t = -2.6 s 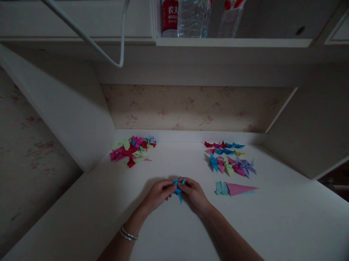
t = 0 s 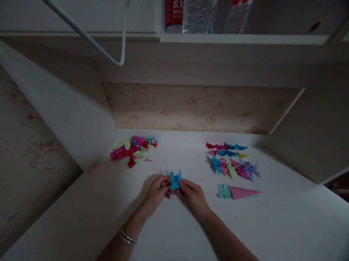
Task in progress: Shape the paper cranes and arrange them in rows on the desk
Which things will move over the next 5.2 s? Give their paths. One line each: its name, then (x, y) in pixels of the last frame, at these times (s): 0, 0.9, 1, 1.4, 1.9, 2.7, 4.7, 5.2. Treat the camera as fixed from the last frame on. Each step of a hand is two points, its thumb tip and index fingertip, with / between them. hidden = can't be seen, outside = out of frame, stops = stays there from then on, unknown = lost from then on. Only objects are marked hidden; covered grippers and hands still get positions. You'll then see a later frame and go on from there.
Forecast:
blue paper crane: (175, 181) (177, 183) (177, 183) (176, 184) (176, 184) (177, 186) (262, 168) (263, 169)
left hand: (173, 181)/(174, 182) (174, 179)/(174, 181) (174, 180)/(174, 182) (173, 181)/(173, 182) (173, 181)/(173, 182) (174, 182)/(174, 183) (178, 186)/(178, 187) (178, 187)/(178, 188)
right hand: (181, 182)/(175, 182) (180, 182)/(176, 183) (180, 183)/(176, 183) (180, 183)/(176, 183) (180, 183)/(176, 184) (180, 183)/(177, 185) (270, 171)/(268, 172) unknown

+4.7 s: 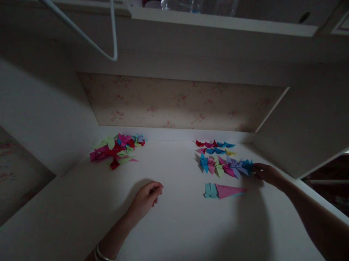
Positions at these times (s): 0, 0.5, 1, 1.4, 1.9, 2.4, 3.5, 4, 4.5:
left hand: (162, 188)/(163, 189) (162, 189)/(163, 190) (162, 190)/(163, 190) (162, 190)/(164, 190) (153, 197)/(161, 190) stops

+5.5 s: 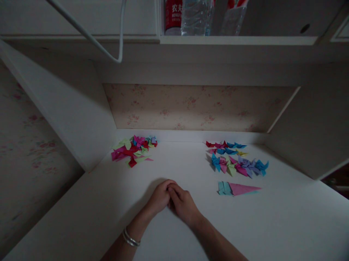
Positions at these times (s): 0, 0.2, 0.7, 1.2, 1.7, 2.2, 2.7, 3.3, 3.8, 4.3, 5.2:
left hand: (171, 193)/(178, 188) (171, 194)/(178, 188) (171, 193)/(178, 188) (171, 193)/(178, 189) (171, 194)/(178, 189) (171, 193)/(178, 188) (171, 193)/(178, 187) (171, 193)/(178, 187) (171, 193)/(178, 187) (171, 193)/(178, 187) (158, 164)/(159, 165)

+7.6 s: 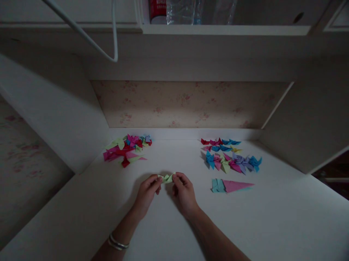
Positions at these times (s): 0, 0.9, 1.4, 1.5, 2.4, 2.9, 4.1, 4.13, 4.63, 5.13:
left hand: (162, 178)/(163, 185) (164, 178)/(165, 179) (163, 177)/(164, 178) (163, 177)/(164, 178) (163, 177)/(164, 179) (163, 177)/(164, 181) (161, 177)/(161, 177) stops

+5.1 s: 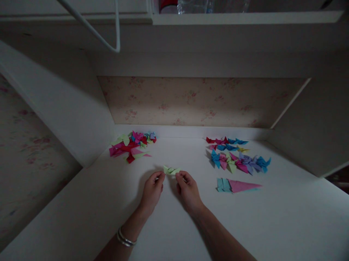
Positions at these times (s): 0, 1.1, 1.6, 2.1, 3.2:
light green folded paper piece: (172, 171) (172, 172) (172, 172) (177, 176) (230, 142)
right hand: (177, 173)/(176, 176) (178, 173)/(177, 177) (178, 173)/(178, 176) (185, 177)/(184, 181) (216, 179)/(215, 186)

